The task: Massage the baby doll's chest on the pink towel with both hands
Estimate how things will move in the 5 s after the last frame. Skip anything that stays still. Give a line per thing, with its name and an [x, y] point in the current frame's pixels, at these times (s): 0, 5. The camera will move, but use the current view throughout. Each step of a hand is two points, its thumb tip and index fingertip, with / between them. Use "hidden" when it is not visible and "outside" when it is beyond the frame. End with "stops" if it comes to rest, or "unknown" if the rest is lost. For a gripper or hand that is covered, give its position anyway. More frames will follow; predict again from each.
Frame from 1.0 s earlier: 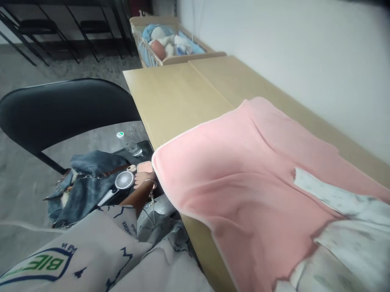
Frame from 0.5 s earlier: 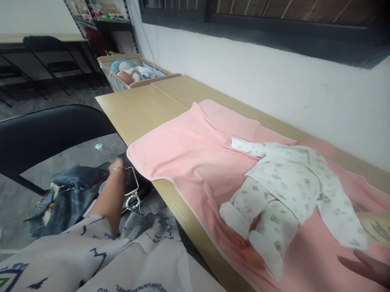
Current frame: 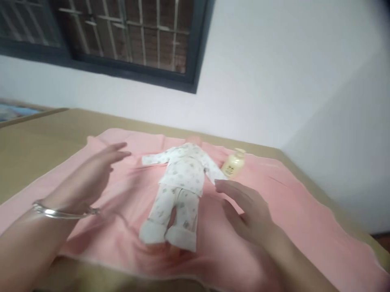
left hand: [126, 149]/[127, 143] [174, 120]/[193, 128]
right hand: [230, 197]/[216, 186] [165, 158]/[172, 137]

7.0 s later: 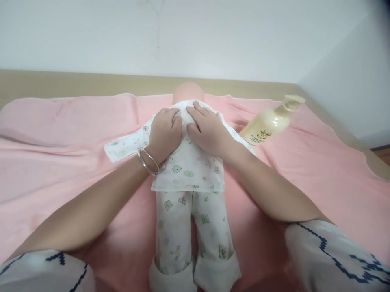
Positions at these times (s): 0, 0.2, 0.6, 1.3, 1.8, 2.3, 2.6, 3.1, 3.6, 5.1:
left hand: [176, 118]/[183, 118] [177, 119]/[183, 120] [179, 121]/[183, 120] [180, 122]/[183, 128] [180, 123]/[182, 131] [184, 137]/[182, 148] [180, 120]/[181, 132] [182, 130]/[180, 143] [184, 122]/[182, 113] [182, 129]/[184, 137]
right hand: [192, 124]/[183, 111] [184, 139]/[185, 118] [194, 122]/[191, 114] [193, 134]/[188, 124] [191, 132]/[192, 115] [195, 123]/[193, 115] [193, 136]/[190, 127] [193, 129]/[190, 118] [193, 119]/[188, 114] [191, 127]/[189, 111]

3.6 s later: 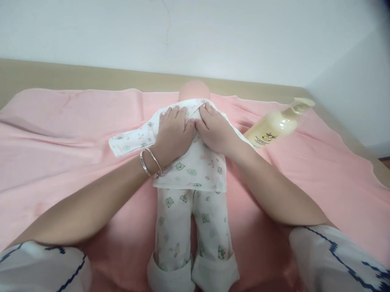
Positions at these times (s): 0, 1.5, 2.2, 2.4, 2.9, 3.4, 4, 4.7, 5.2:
left hand: [189, 119]/[187, 111] [186, 126]/[188, 135] [187, 132]/[189, 139] [185, 123]/[184, 133] [187, 125]/[184, 133] [186, 121]/[185, 129] [187, 131]/[189, 143] [184, 118]/[183, 119] [186, 120]/[182, 124]
right hand: [198, 117]/[193, 112] [195, 125]/[194, 109] [199, 118]/[202, 113] [197, 129]/[203, 119] [198, 119]/[203, 114] [195, 128]/[201, 113] [199, 119]/[203, 111] [198, 116]/[198, 121] [191, 134]/[195, 115]

